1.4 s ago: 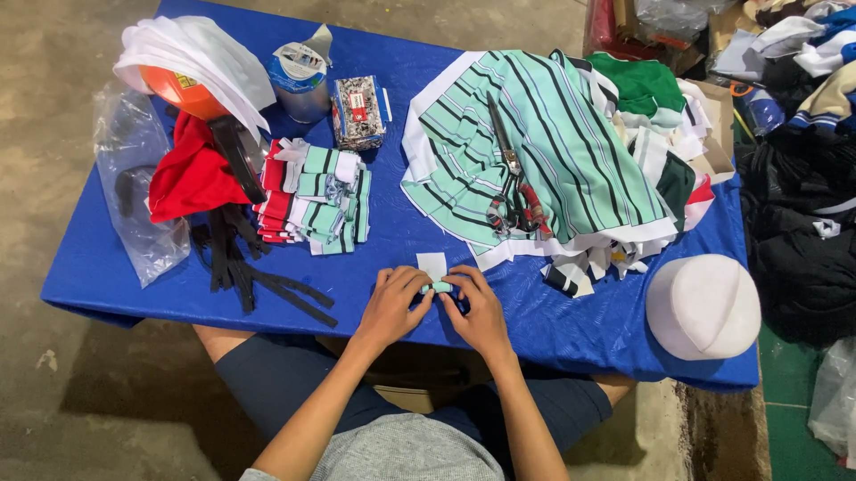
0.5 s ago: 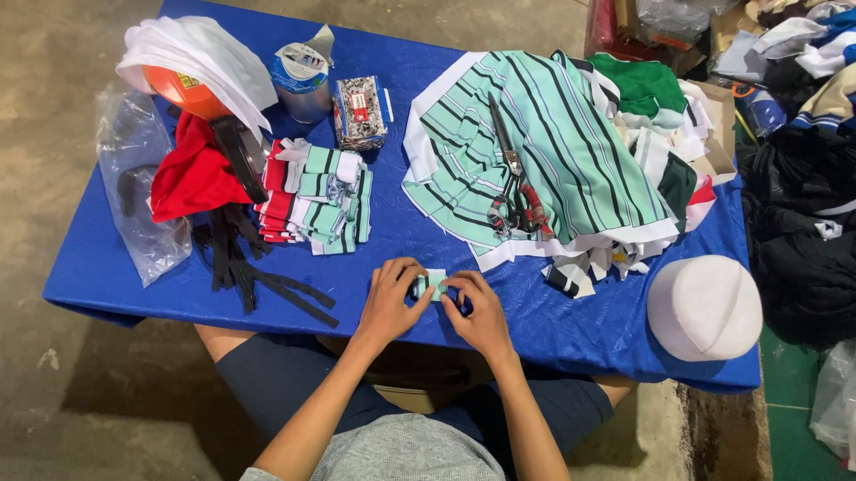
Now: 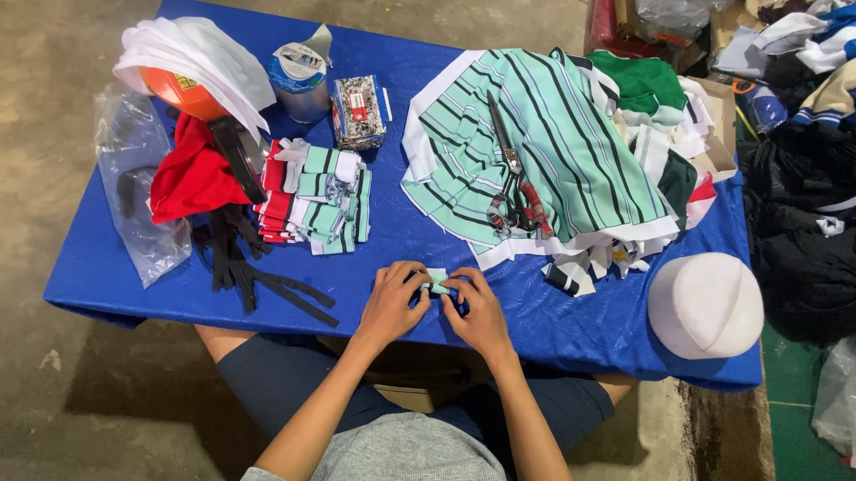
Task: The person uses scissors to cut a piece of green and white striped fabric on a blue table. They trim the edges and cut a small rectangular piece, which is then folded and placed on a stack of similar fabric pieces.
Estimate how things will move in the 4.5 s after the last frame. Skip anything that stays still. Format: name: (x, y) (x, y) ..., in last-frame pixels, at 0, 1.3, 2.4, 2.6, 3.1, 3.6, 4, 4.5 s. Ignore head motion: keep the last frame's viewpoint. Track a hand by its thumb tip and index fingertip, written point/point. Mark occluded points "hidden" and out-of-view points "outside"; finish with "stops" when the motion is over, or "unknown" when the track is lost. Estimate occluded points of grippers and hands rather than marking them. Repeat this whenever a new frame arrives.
small folded mint striped fabric piece: (436, 282) (316, 203) (321, 220) (326, 222) (326, 223) (319, 219) stops
left hand: (422, 291)/(430, 287) (376, 268)/(386, 275) (323, 248)/(305, 226) (323, 237)/(307, 214) (322, 242)/(315, 218) (477, 208)/(460, 178) (482, 175)/(455, 141) (473, 149)/(462, 95)
right hand: (445, 294)/(442, 286) (312, 206)/(325, 200) (316, 220)/(328, 217) (323, 216)/(334, 215) (331, 240)/(326, 218) (511, 211)/(529, 202) (503, 203)/(515, 211) (505, 209)/(500, 211)

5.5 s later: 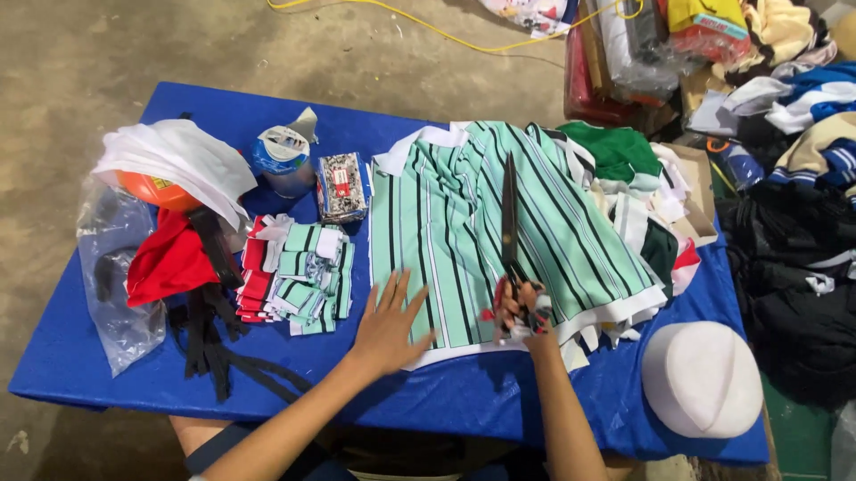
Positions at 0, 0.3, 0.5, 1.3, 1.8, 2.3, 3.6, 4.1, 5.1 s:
large scissors with cloth-wrapped handles: (510, 251) (501, 245) (500, 240) (458, 344) (445, 359) (438, 389) (422, 379) (417, 371) (445, 282)
large mint striped fabric with white border: (498, 238) (511, 231) (512, 228) (518, 226) (527, 222) (516, 227) (504, 238) (501, 238) (517, 220)
left hand: (438, 334)/(428, 289) (455, 274)/(448, 237) (457, 270)/(451, 236) (425, 231)/(410, 219) (425, 203)/(416, 196) (411, 276)/(395, 262) (410, 308)/(405, 290) (409, 293)/(405, 279) (440, 194)/(437, 159)
right hand: (523, 277)/(507, 287) (522, 271)/(498, 282) (514, 265)/(494, 276) (484, 368)/(446, 391) (470, 391)/(435, 414) (452, 400)/(440, 438) (428, 395)/(425, 426) (418, 379)/(416, 415) (447, 298)/(434, 325)

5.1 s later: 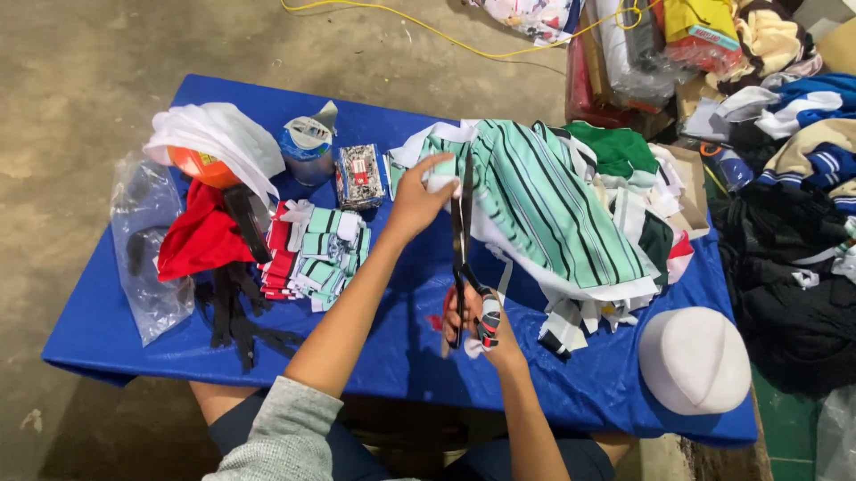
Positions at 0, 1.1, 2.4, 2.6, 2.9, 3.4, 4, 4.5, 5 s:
large scissors with cloth-wrapped handles: (460, 261) (441, 319) stops
left hand: (454, 181)/(452, 149) (426, 262)/(420, 238) stops
right hand: (460, 277)/(447, 304) (442, 334)/(441, 366) (431, 339)/(433, 375) (433, 338)/(434, 374) stops

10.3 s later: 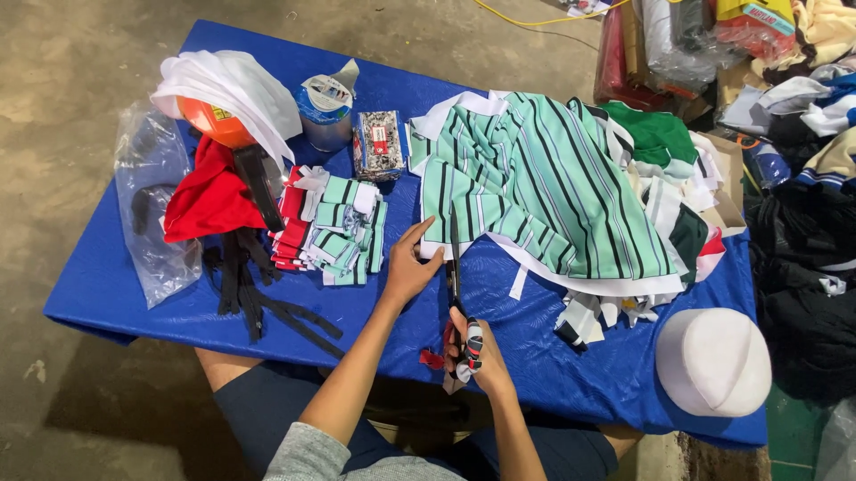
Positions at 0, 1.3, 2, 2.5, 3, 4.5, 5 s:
left hand: (440, 252)/(434, 217) (440, 253)/(434, 217) (439, 253)/(435, 218) (442, 257)/(436, 219) (442, 256)/(438, 219) (447, 223)/(423, 219) (439, 228)/(435, 246)
right hand: (448, 309)/(446, 342) (446, 308)/(442, 334) (447, 309)/(440, 329) (453, 294)/(443, 323) (448, 295)/(446, 328) (467, 301)/(465, 334) (465, 307)/(473, 344)

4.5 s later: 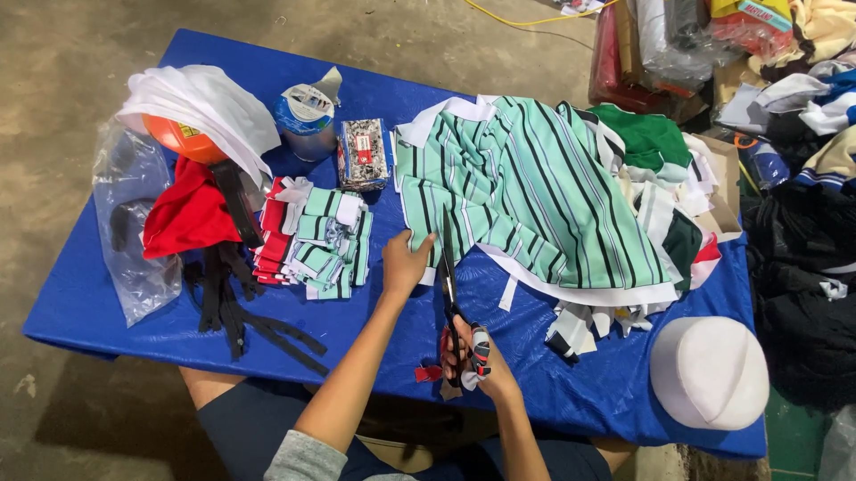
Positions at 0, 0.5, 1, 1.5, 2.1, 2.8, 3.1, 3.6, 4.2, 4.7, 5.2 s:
left hand: (434, 234)/(411, 229) (425, 240)/(421, 259) (425, 241)/(415, 264) (425, 241)/(421, 257) (423, 242)/(422, 255) (423, 243)/(421, 257) (423, 243)/(421, 257) (420, 244)/(424, 249) stops
right hand: (453, 316)/(451, 351) (449, 324)/(459, 362) (442, 325)/(452, 367) (441, 325)/(453, 370) (442, 324)/(453, 371) (441, 325)/(452, 362) (443, 320)/(455, 362) (437, 335)/(447, 358) (431, 353)/(438, 352) (439, 361)/(436, 352) (431, 340)/(440, 348)

